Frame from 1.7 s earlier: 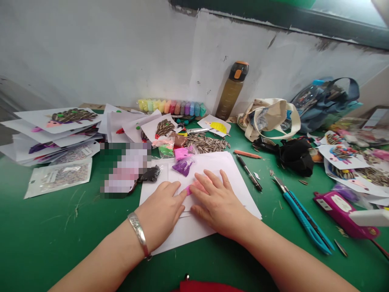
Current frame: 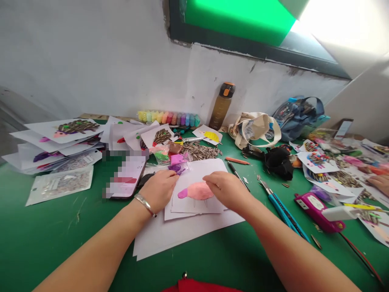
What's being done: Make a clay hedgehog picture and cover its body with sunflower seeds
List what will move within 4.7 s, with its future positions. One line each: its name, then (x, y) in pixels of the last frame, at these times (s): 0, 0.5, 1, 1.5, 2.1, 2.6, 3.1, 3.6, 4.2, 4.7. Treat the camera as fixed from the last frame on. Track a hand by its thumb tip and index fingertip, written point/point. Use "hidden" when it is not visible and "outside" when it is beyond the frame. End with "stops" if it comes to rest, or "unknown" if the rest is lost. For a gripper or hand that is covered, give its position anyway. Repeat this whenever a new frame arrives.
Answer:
sunflower seed: hidden hidden (202, 154) (179, 195) hidden hidden hidden hidden hidden (180, 193)
left hand: (174, 182)/(181, 180) (176, 184)/(182, 185) (181, 190)/(182, 192) (180, 190)/(182, 194) (179, 190)/(184, 191) (179, 190)/(182, 193) (180, 190)/(181, 193) (180, 190)/(182, 193) stops
right hand: (210, 181)/(203, 184) (202, 156)/(202, 161) (205, 157)/(203, 159) (188, 194)/(181, 199) (184, 196)/(182, 201) (185, 195)/(182, 201) (186, 194)/(183, 200) (186, 194)/(183, 199) (185, 195)/(184, 201) (190, 196)/(182, 200)

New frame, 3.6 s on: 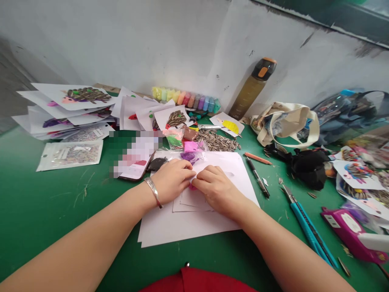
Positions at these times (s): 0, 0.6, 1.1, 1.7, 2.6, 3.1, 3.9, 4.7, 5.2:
sunflower seed: hidden hidden (193, 183) (202, 177) (215, 167) (220, 160) (219, 161) (194, 177) (190, 183)
left hand: (192, 179)/(194, 183) (191, 179)/(193, 182) (192, 179)/(195, 181) (189, 179)/(194, 181) (192, 179)/(195, 181) (193, 179)/(196, 179) (177, 187)/(191, 187) (183, 197)/(186, 188) (184, 197)/(185, 189)
right hand: (198, 185)/(194, 190) (197, 187)/(195, 192) (204, 189)/(194, 191) (206, 194)/(199, 199) (223, 167)/(213, 166) (226, 161)/(220, 159) (226, 162)/(218, 161) (200, 179)/(194, 180) (195, 180)/(191, 187)

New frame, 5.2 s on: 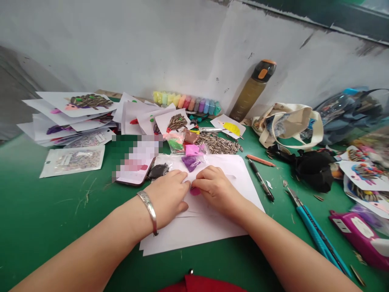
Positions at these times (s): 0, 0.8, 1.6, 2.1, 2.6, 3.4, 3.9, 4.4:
sunflower seed: (191, 187) hidden hidden hidden hidden (202, 179) stops
left hand: (186, 202)/(187, 193) (185, 202)/(187, 194) (185, 202)/(187, 195) (185, 203)/(186, 194) (186, 203)/(186, 195) (188, 215)/(187, 203) (196, 225)/(192, 202) (192, 230)/(195, 194)
right hand: (197, 184)/(193, 191) (197, 186)/(194, 191) (197, 187)/(192, 193) (195, 191)/(193, 195) (198, 187)/(192, 191) (208, 178)/(202, 180) stops

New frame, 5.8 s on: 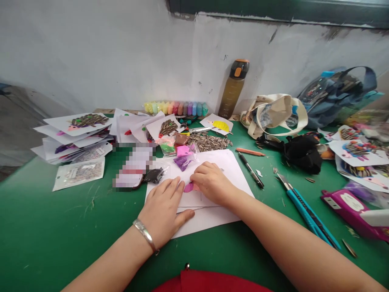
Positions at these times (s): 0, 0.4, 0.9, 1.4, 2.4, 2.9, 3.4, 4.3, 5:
sunflower seed: (191, 182) (191, 179) (188, 182) hidden hidden (182, 195) (181, 197) (191, 188) (193, 194)
left hand: (191, 209)/(184, 184) (191, 210)/(184, 184) (191, 210)/(184, 184) (190, 209)/(183, 183) (189, 209)/(185, 183) (188, 207)/(183, 183) (187, 207)/(182, 184) (187, 205)/(184, 183) (189, 191)/(186, 184)
right hand: (193, 181)/(193, 184) (195, 179)/(192, 182) (192, 182)/(190, 186) (188, 184)/(185, 189) (187, 191)/(183, 192) (187, 196)/(189, 204) (187, 195)/(188, 206) (197, 187)/(191, 190) (200, 194)/(194, 197)

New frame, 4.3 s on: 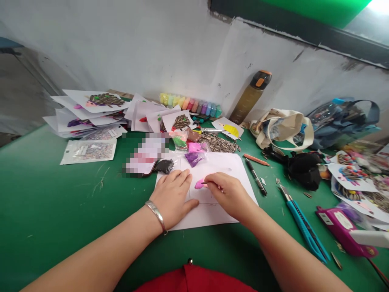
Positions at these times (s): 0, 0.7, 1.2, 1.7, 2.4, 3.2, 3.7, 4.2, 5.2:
left hand: (196, 199)/(193, 177) (200, 186)/(196, 179) (199, 197)/(197, 179) (197, 196)/(198, 177) (198, 197)/(197, 177) (199, 201)/(202, 186) (197, 205)/(203, 186) (200, 204)/(204, 181) (203, 203)/(206, 182)
right hand: (210, 183)/(204, 185) (211, 190)/(204, 191) (216, 185)/(210, 187) (205, 186)/(199, 189) (204, 186)/(199, 189) (214, 178)/(209, 178) (214, 178)/(209, 179) (215, 178)/(210, 178) (216, 177)/(212, 180)

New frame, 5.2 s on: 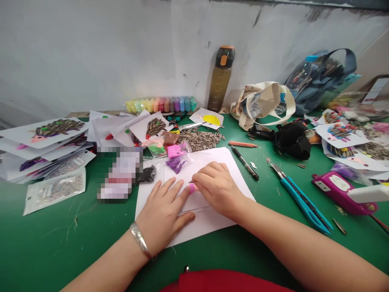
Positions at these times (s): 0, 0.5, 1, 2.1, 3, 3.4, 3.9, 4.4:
sunflower seed: hidden hidden hidden (214, 168) (212, 172) (211, 169) (196, 149) hidden
left hand: (192, 212)/(192, 188) (192, 214)/(193, 188) (193, 215)/(193, 188) (186, 213)/(190, 188) (194, 213)/(191, 185) (190, 203)/(188, 182) (185, 205)/(187, 184) (185, 208)/(185, 184)
right hand: (198, 181)/(195, 185) (198, 181)/(202, 186) (198, 183)/(201, 191) (219, 168)/(218, 171) (218, 172)/(215, 174) (217, 169)/(216, 172) (201, 149)/(199, 152) (202, 184)/(191, 184)

